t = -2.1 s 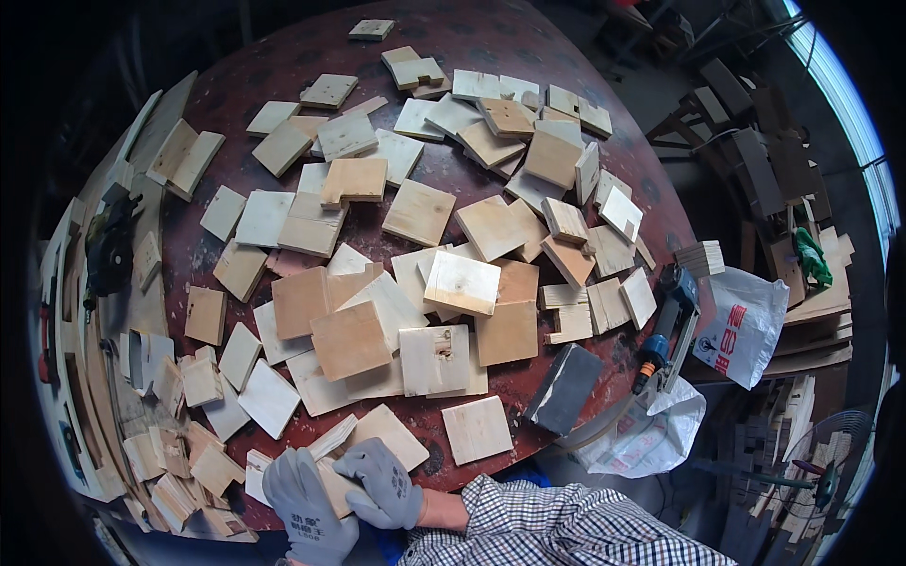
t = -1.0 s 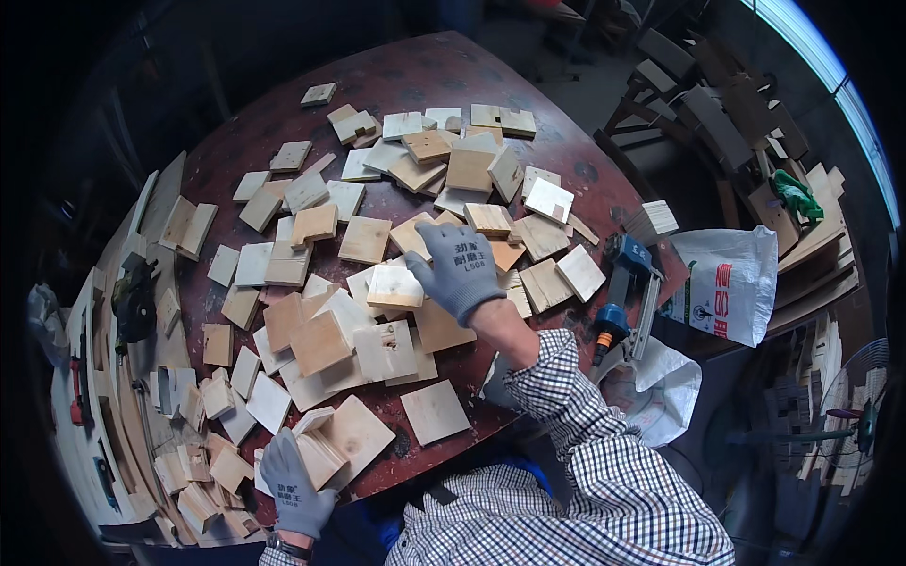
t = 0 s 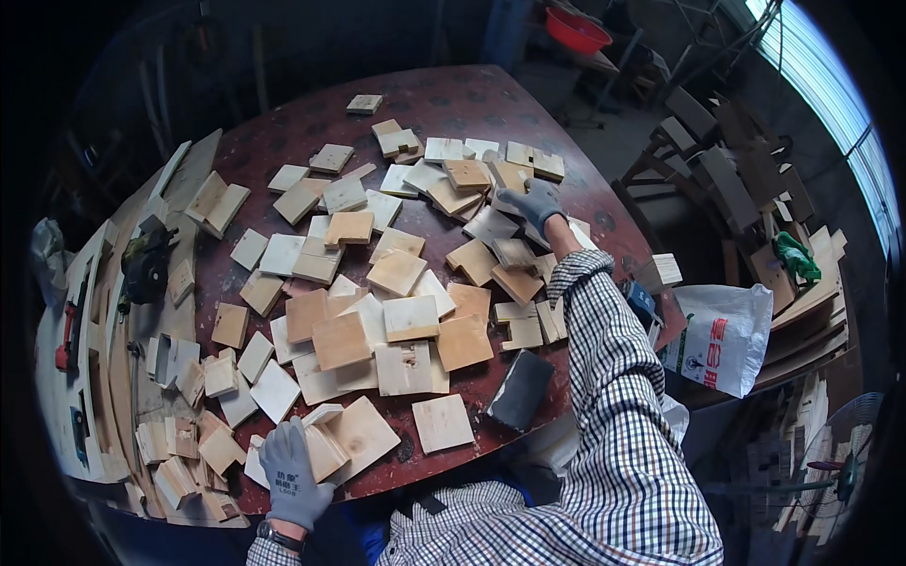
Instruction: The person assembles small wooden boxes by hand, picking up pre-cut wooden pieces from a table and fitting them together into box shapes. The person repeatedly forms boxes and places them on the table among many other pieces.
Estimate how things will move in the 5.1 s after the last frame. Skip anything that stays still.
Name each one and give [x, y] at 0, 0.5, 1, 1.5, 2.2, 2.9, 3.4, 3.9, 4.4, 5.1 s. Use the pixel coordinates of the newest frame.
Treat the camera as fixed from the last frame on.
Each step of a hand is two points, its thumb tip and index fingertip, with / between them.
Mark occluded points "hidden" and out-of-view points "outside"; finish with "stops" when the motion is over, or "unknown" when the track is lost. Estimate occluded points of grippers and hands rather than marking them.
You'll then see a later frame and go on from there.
notched tan plywood square: [556, 273] [556, 273] [556, 273] [556, 273] [556, 273] [556, 273] [556, 273] [556, 273] [553, 314] [556, 302]
white wood square with brown corner patch: [582, 235] [582, 235] [582, 235] [582, 235] [582, 235] [582, 235] [567, 239] [570, 245] [559, 264] [559, 264]
white wood square: [508, 183] [508, 183] [484, 214] [429, 271] stops
light tan wood square: [491, 226] [456, 237] [472, 262] [472, 262] [472, 262] [472, 262] hidden hidden hidden hidden
pale grey-white wood square: hidden hidden hidden [496, 183] [454, 233] stops
right hand: [499, 197]/[519, 188] [469, 241]/[476, 223] [471, 233]/[489, 197] [466, 206]/[496, 183] [489, 212]/[517, 192] [511, 217]/[511, 206] [559, 262]/[577, 234] [582, 227]/[581, 230] [564, 338]/[542, 291] [572, 284]/[566, 277]

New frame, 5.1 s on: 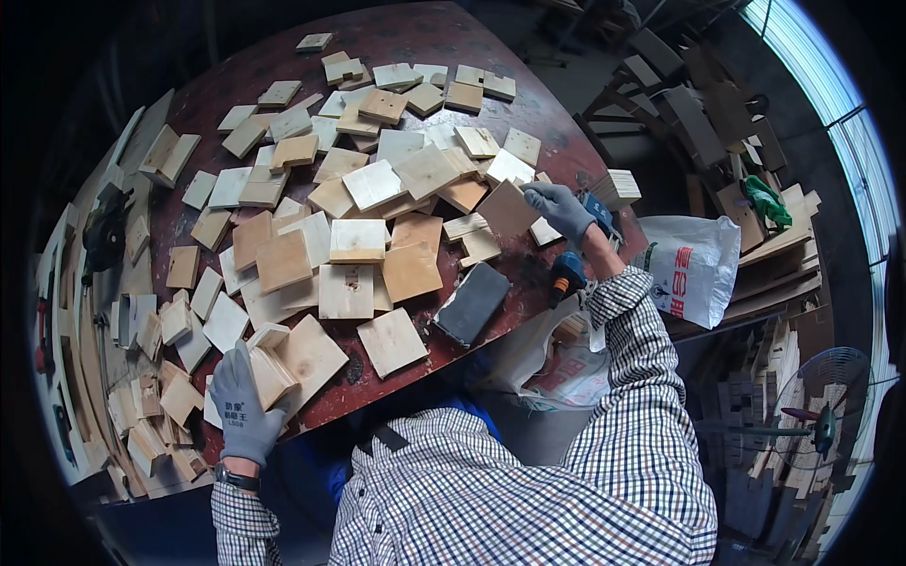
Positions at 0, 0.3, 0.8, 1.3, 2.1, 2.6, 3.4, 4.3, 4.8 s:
notched tan plywood square: [507, 211] [502, 209] [451, 237] [335, 372] [297, 424] [284, 496] [289, 505] [287, 512] [278, 521]
left hand: [275, 404]/[237, 344] [274, 405]/[236, 343] [280, 404]/[240, 343] [288, 400]/[243, 339] [257, 410]/[193, 369] [294, 462]/[292, 443] [299, 471]/[308, 450] [292, 470]/[306, 453] [298, 487]/[291, 457]
right hand: [525, 195]/[519, 190] [521, 192]/[513, 189] [479, 237]/[470, 192] [375, 363]/[365, 316] [340, 425]/[335, 364] [321, 467]/[316, 432] [345, 449]/[348, 445] [355, 457]/[360, 460] [352, 464]/[362, 459]

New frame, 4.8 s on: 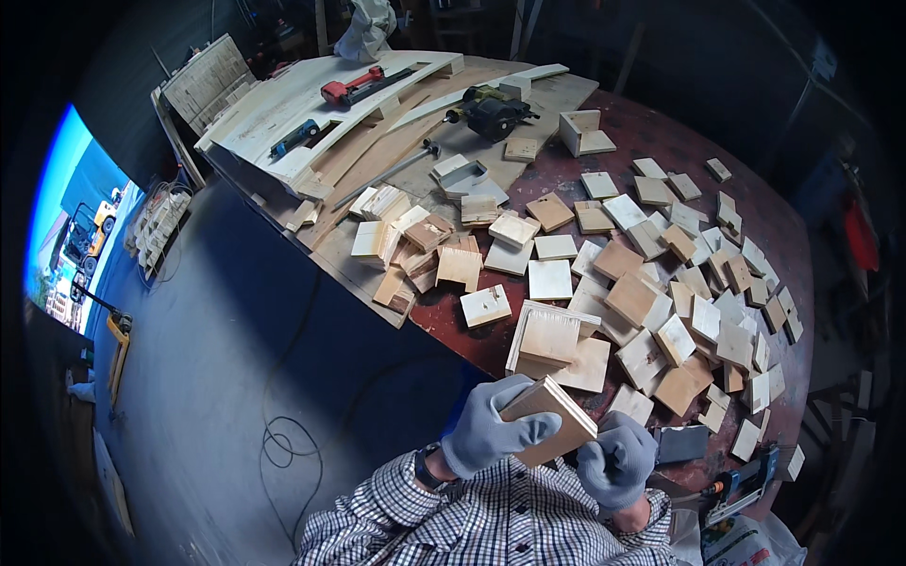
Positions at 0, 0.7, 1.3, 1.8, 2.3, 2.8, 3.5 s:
notched tan plywood square: [549, 422] [542, 422] [566, 430] [567, 437] [532, 406] [530, 413] [584, 360]
left hand: [559, 419]/[552, 399] [546, 409]/[548, 397] [570, 457]/[569, 413] [570, 437]/[572, 414] [519, 394]/[529, 369] [530, 401]/[525, 396] [525, 372]/[539, 322]
right hand: [582, 444]/[595, 449] [584, 452]/[592, 442] [615, 439]/[615, 453] [598, 462]/[616, 456] [543, 427]/[545, 394] [568, 410]/[555, 398] [605, 378]/[595, 377]

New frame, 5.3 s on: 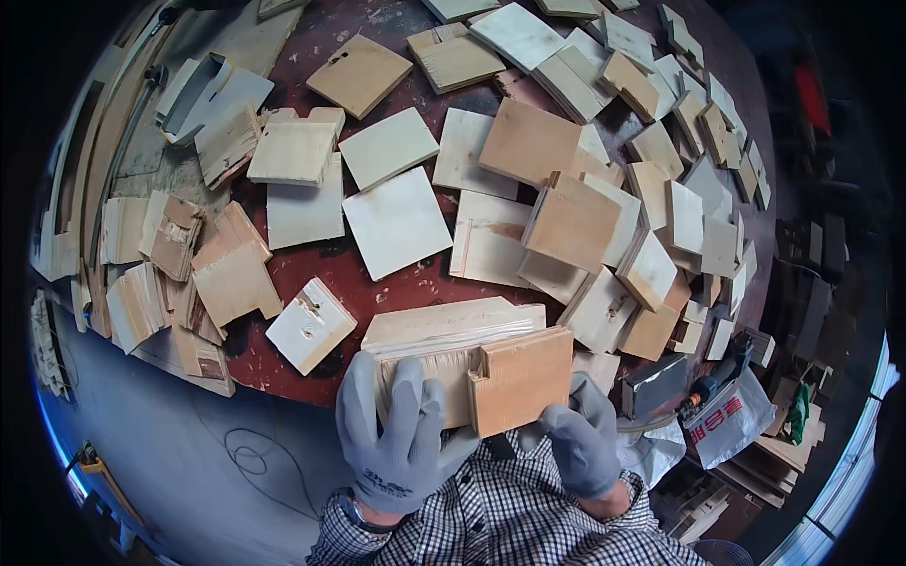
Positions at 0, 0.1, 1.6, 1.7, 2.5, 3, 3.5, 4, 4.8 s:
notched tan plywood square: [521, 379] [522, 379] [212, 416] [192, 406] [148, 267] [142, 182] stops
left hand: [476, 427]/[424, 391] [474, 427]/[425, 390] [249, 439]/[169, 429] [227, 428]/[153, 417] [220, 285]/[133, 198] [421, 382]/[434, 304] [407, 363]/[434, 298] [375, 382]/[426, 306] [394, 376]/[427, 310]
right hand: [553, 411]/[541, 393] [553, 412]/[541, 393] [520, 484]/[514, 430] [531, 475]/[526, 426] [632, 442]/[626, 408] [627, 437]/[622, 405] [503, 377]/[518, 348] [482, 364]/[501, 334] [457, 372]/[473, 355]

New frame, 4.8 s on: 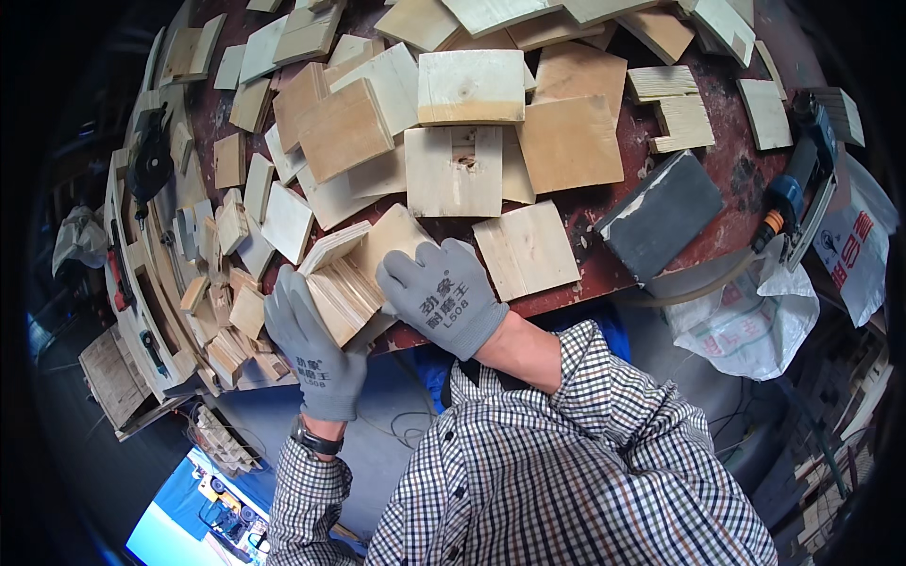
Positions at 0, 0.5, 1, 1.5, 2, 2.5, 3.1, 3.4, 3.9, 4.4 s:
pale wood square with small dark holes: outside outside outside outside outside outside [395, 258] [368, 271] [354, 296] outside
left hand: [356, 325]/[296, 276] [349, 327]/[286, 281] [348, 327]/[289, 285] [349, 320]/[288, 275] [345, 337]/[297, 282] [390, 301]/[318, 255] [394, 303]/[305, 256] [398, 298]/[309, 255] [389, 306]/[307, 266] [388, 302]/[313, 262]
right hand: [399, 301]/[399, 281] [365, 317]/[365, 300] [369, 312]/[365, 296] [364, 299]/[363, 282] outside outside/[743, 12] [466, 257]/[368, 231] [439, 256]/[351, 240] [422, 278]/[349, 256] [674, 25]/outside

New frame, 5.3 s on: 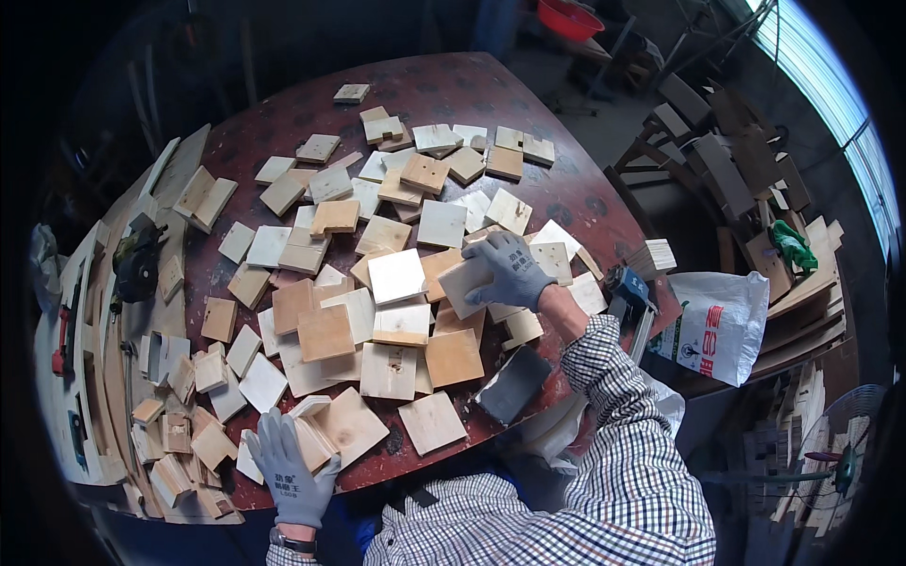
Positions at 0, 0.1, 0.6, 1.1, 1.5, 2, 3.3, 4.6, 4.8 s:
light tan wood square: [440, 269] [440, 269] [440, 269] [470, 201] [494, 215] stops
grey-beige wood square: [467, 286] [489, 257] [517, 245] [514, 279] hidden hidden hidden hidden hidden
tan plywood square: hidden [464, 280] [464, 280] [464, 280] [464, 275] [446, 275] [311, 458] [319, 467] [316, 457]
left hand: [334, 460]/[284, 418] [333, 460]/[283, 417] [332, 461]/[284, 418] [333, 456]/[281, 413] [333, 456]/[281, 413] [334, 454]/[287, 410] [344, 450]/[291, 407] [352, 450]/[288, 404] [352, 450]/[289, 405]
right hand: [473, 295]/[469, 253] [489, 265]/[498, 228] [520, 230]/[523, 222] [465, 229]/[486, 196] [463, 273]/[467, 249] [463, 276]/[477, 235] [367, 411]/[365, 377] [346, 411]/[339, 379] [334, 411]/[326, 366]

